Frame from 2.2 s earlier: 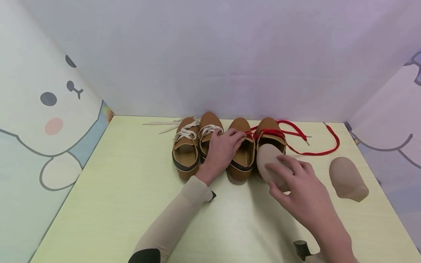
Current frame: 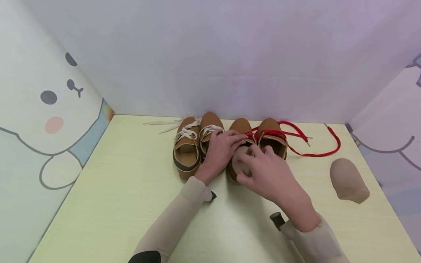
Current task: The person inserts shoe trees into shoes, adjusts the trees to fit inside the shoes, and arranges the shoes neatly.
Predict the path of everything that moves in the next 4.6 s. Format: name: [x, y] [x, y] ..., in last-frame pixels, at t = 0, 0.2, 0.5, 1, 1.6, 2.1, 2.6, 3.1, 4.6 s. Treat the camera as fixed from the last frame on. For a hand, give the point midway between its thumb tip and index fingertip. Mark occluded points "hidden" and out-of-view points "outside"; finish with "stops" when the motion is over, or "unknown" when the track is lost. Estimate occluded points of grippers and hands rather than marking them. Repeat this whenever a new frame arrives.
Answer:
beige shoe tree: [242, 159] [240, 159] [239, 159] [238, 158] [245, 157] [245, 157] [242, 156] [241, 154] [239, 150]
left hand: [248, 139] [248, 140] [247, 140] [245, 140] [246, 142] [243, 144] [238, 142] stops
right hand: [244, 170] [241, 166] [238, 162] [239, 156] [247, 152] [248, 155] [245, 155] [245, 153] [242, 147]

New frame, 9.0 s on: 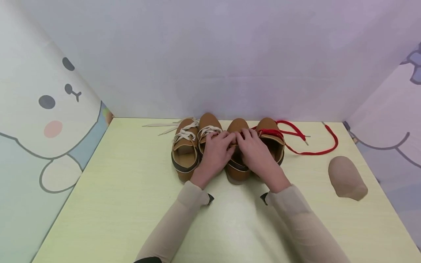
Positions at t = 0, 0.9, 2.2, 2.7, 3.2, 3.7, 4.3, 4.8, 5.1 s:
left hand: [235, 147] [235, 148] [232, 147] [232, 147] [234, 146] [246, 144] [256, 138] [265, 136] [268, 136]
right hand: [239, 143] [240, 141] [244, 143] [256, 145] [275, 149] [294, 156] [314, 166] [330, 170] [335, 171]

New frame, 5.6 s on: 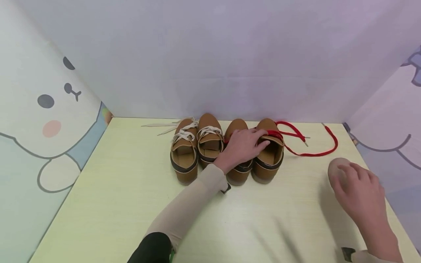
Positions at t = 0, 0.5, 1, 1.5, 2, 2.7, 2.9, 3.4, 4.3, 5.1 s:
beige shoe tree: [341, 173] [344, 176] [345, 177] [341, 177] [331, 174] [311, 172] [305, 172] [288, 169] [274, 168] [260, 157]
left hand: [270, 139] [269, 139] [270, 137] [262, 140] [259, 140] [261, 140] [263, 140] [263, 141] [264, 137] [263, 138]
right hand: [343, 175] [346, 178] [344, 182] [343, 181] [335, 179] [321, 177] [317, 177] [301, 175] [286, 173] [274, 162]

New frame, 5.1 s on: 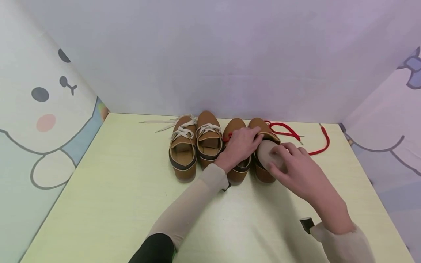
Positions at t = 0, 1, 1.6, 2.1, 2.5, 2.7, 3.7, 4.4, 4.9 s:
beige shoe tree: [270, 156] [264, 151] [264, 151] [263, 150] [264, 150] stops
left hand: [262, 137] [261, 138] [260, 139] [261, 139] [261, 139] [262, 140] [267, 148] stops
right hand: [274, 161] [270, 151] [269, 146] [267, 146] [267, 146] [269, 148] [275, 149] [271, 149] [269, 148]

